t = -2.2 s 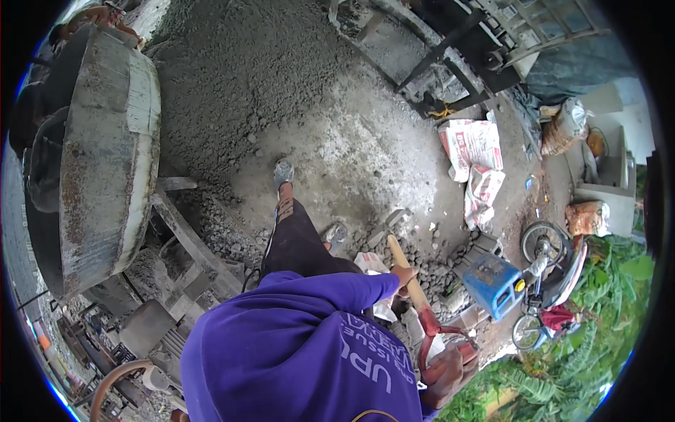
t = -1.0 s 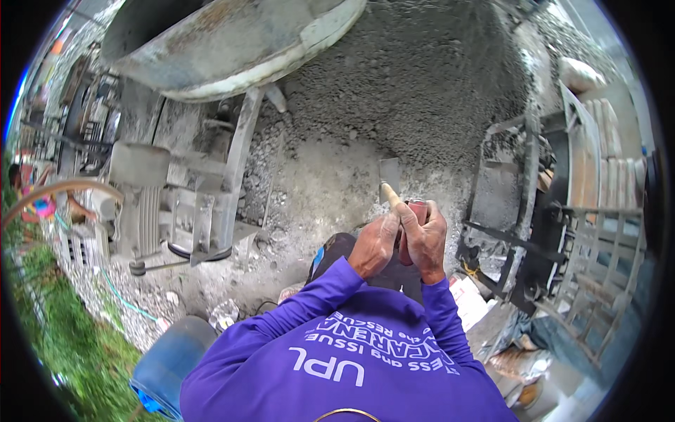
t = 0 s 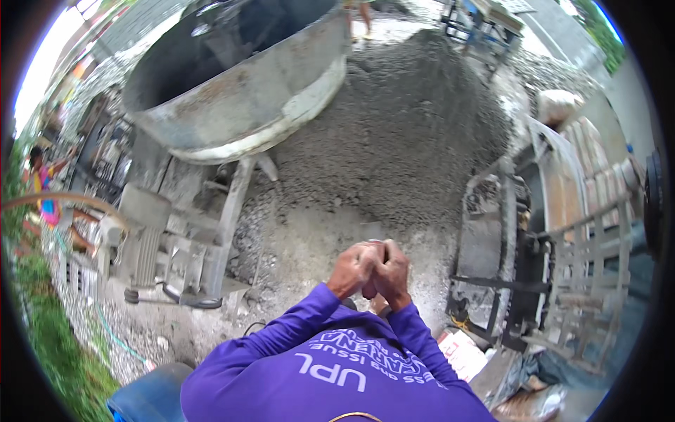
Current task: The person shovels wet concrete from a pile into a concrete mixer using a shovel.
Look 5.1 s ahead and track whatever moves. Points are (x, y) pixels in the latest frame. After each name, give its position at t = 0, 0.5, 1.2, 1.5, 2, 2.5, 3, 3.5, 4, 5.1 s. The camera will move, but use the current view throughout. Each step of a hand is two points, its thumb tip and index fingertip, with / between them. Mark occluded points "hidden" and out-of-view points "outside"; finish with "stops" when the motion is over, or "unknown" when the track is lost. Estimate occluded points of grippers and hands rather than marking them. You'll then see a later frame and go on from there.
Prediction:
wooden shovel with red D-handle: (370, 287) (369, 288) (343, 297) (349, 264) (350, 277) (345, 307) (307, 204) (308, 139) (317, 184) (326, 224)
left hand: (370, 250)/(373, 256) (377, 250)/(379, 262) (347, 262)/(349, 272) (324, 268)/(329, 274) (339, 293)/(341, 298) (290, 380)/(298, 381) (273, 276)/(285, 271) (285, 165)/(297, 167) (289, 251)/(304, 253) (261, 320)/(278, 327)
right hand: (367, 247)/(377, 250) (374, 250)/(384, 257) (343, 261)/(357, 266) (319, 272)/(334, 272) (368, 274)/(361, 287) (355, 273)/(350, 280) (303, 214)/(306, 219) (304, 156)/(305, 157) (310, 193)/(313, 196) (327, 194)/(329, 195)

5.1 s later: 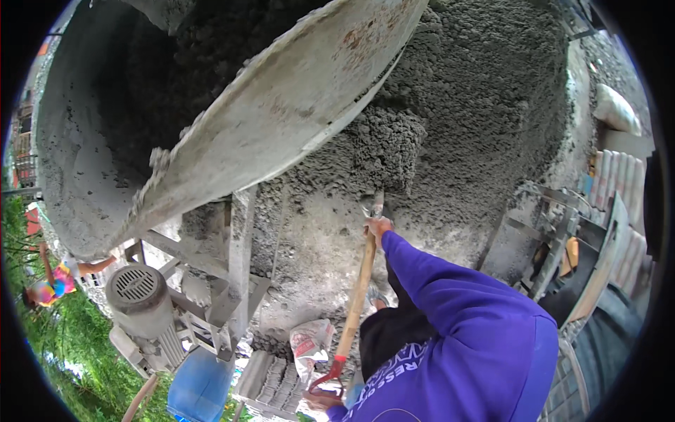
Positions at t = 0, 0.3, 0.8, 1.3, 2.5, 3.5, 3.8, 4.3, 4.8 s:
wooden shovel with red D-handle: (364, 274) (391, 303) (423, 313) (356, 391) (491, 298) (507, 300) (511, 296) (490, 335) (485, 344)
left hand: (303, 390)/(317, 384) (297, 380)/(309, 380) (322, 350)/(326, 349) (360, 404)/(359, 397) (372, 382)/(369, 376) (376, 366)/(371, 368) (367, 372)/(365, 371) (298, 373)/(297, 369) (308, 362)/(309, 356)
right hand: (365, 218)/(368, 222) (415, 238)/(416, 242) (465, 262)/(467, 261) (384, 379)/(399, 359) (575, 352)/(589, 328) (587, 353)/(599, 329) (611, 356)/(619, 338) (565, 387)/(580, 371) (558, 393)/(570, 378)

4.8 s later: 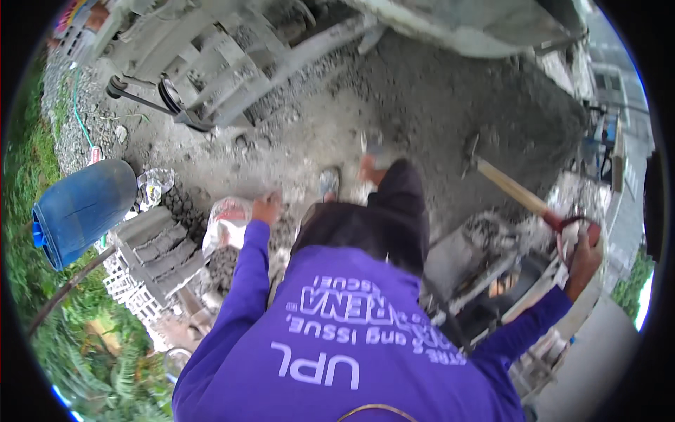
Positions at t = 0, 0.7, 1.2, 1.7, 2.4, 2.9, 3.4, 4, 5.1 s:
wooden shovel with red D-handle: (519, 192) (519, 202) (521, 204) (498, 183) (393, 203) (464, 120) (451, 103) (399, 122) (463, 173)
left hand: (277, 195)/(278, 193) (306, 189)/(308, 188) (307, 184)/(310, 189) (413, 181)/(426, 197) (276, 271)/(292, 266) (436, 140)/(438, 158) (424, 123)/(427, 136) (335, 166)/(342, 172) (358, 162)/(360, 177)
right hand: (582, 230)/(583, 232) (582, 237)/(583, 239) (582, 247)/(580, 247) (469, 205)/(474, 194) (390, 182)/(386, 185) (436, 112)/(434, 119) (431, 106)/(428, 110) (418, 93)/(418, 97) (499, 171)/(498, 179)

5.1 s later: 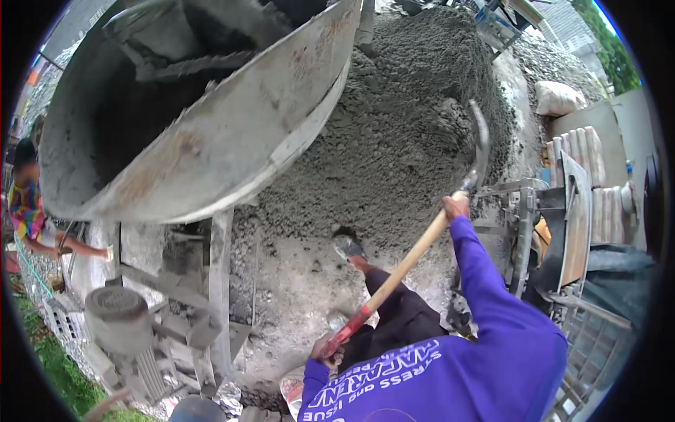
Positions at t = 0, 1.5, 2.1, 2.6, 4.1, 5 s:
wooden shovel with red D-handle: (417, 250) (340, 193) (336, 212) (369, 284) (310, 228) (304, 250)
left hand: (329, 333)/(340, 340) (300, 284)/(331, 278) (291, 315)/(304, 314) (276, 381)/(291, 383) (253, 333)/(283, 344) (283, 345)/(296, 342)
right hand: (448, 198)/(455, 201) (328, 204)/(328, 205) (331, 157)/(333, 160) (376, 242)/(378, 244) (287, 234)/(288, 237) (295, 201)/(298, 202)

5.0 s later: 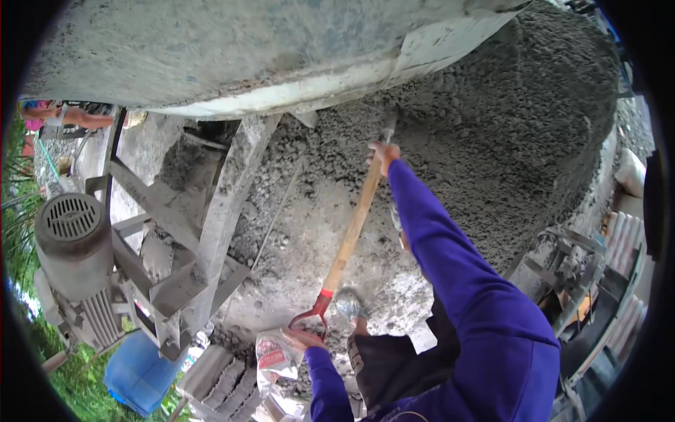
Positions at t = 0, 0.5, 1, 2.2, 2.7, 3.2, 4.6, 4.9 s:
wooden shovel with red D-handle: (361, 211) (397, 280) (463, 296) (370, 385) (388, 398) (358, 368) (352, 374) (341, 385)
left hand: (283, 321)/(300, 320) (270, 398)/(287, 397) (310, 353)/(317, 355) (373, 335)/(363, 327) (395, 313)/(385, 306) (380, 315)/(369, 304) (372, 321)/(360, 312) (355, 333)/(345, 322)
right hand: (371, 143)/(374, 145) (406, 227)/(407, 230) (522, 248)/(528, 254) outside outside outside outside outside

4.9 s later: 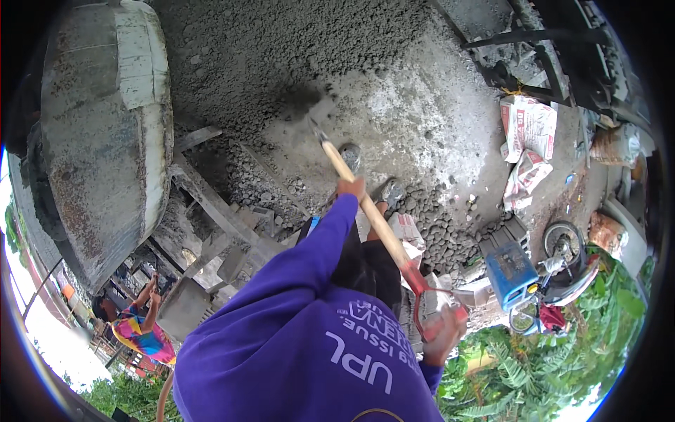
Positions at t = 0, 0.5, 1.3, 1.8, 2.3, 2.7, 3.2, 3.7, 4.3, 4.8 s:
wooden shovel with red D-handle: (371, 211) (370, 218) (406, 230) (366, 193) (368, 198) (391, 228) (447, 266) (438, 266) (414, 223) (304, 61)
left hand: (356, 171)/(347, 174) (348, 172)/(348, 180) (404, 193)/(386, 189) (344, 142)/(334, 149) (353, 153)/(348, 161) (370, 176)/(364, 181) (437, 220)/(427, 222) (430, 225)/(420, 229) (405, 160)/(412, 166) (309, 47)/(312, 55)
right hand: (447, 304)/(444, 308) (447, 295)/(451, 289) (449, 329)/(443, 332) (432, 275)/(427, 275) (430, 287)/(428, 287) (447, 320)/(449, 312) (479, 347)/(478, 348) (487, 348)/(483, 350) (446, 384)/(442, 374) (460, 102)/(441, 90)

